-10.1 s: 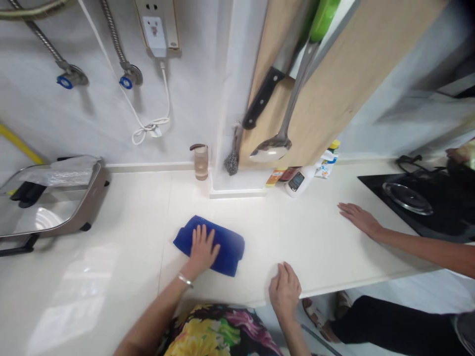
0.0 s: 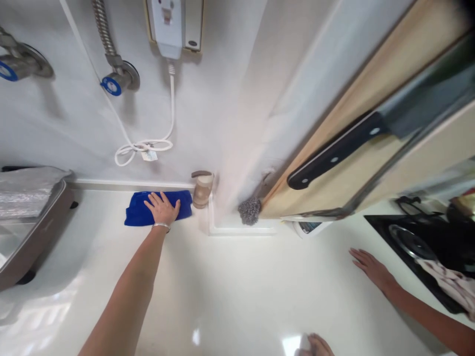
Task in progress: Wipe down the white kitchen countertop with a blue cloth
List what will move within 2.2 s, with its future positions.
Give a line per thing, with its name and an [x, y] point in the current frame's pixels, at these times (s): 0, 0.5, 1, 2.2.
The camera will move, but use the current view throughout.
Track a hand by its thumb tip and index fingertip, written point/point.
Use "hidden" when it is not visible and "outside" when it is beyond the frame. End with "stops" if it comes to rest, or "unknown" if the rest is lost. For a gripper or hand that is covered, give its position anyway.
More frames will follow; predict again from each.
blue cloth: [158, 208] [159, 238] hidden [268, 262]
left hand: [178, 201]/[161, 193] [180, 233]/[169, 215] unknown

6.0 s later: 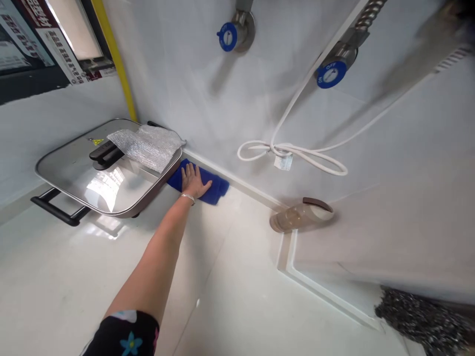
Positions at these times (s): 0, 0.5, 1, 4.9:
blue cloth: [197, 182] [220, 198] [240, 242] hidden
left hand: [211, 181]/[196, 166] [236, 198]/[221, 183] [258, 251]/[248, 224] unknown

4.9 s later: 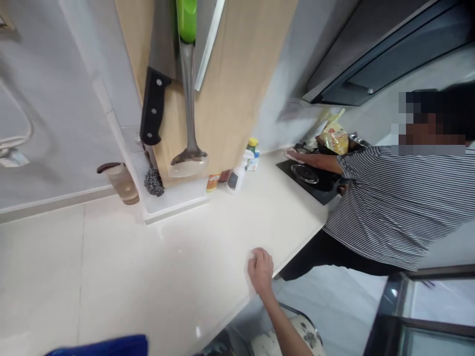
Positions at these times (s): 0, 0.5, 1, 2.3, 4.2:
blue cloth: hidden [92, 304] [107, 229] [184, 292] [61, 303]

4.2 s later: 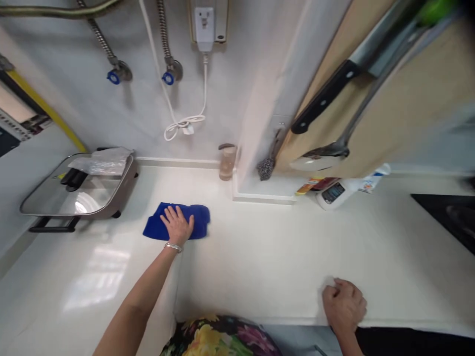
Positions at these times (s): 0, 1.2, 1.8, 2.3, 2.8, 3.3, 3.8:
blue cloth: [177, 222] [275, 263] [293, 234] [298, 213] [279, 216] [238, 236] [303, 282]
left hand: [191, 216]/[176, 207] [240, 272]/[248, 260] [209, 256]/[212, 250] unknown
right hand: [333, 288]/[335, 281] [294, 274]/[287, 254] [290, 229]/[303, 218] [294, 205]/[303, 196] [276, 211]/[289, 204] [234, 233]/[241, 217] [300, 277]/[301, 261]

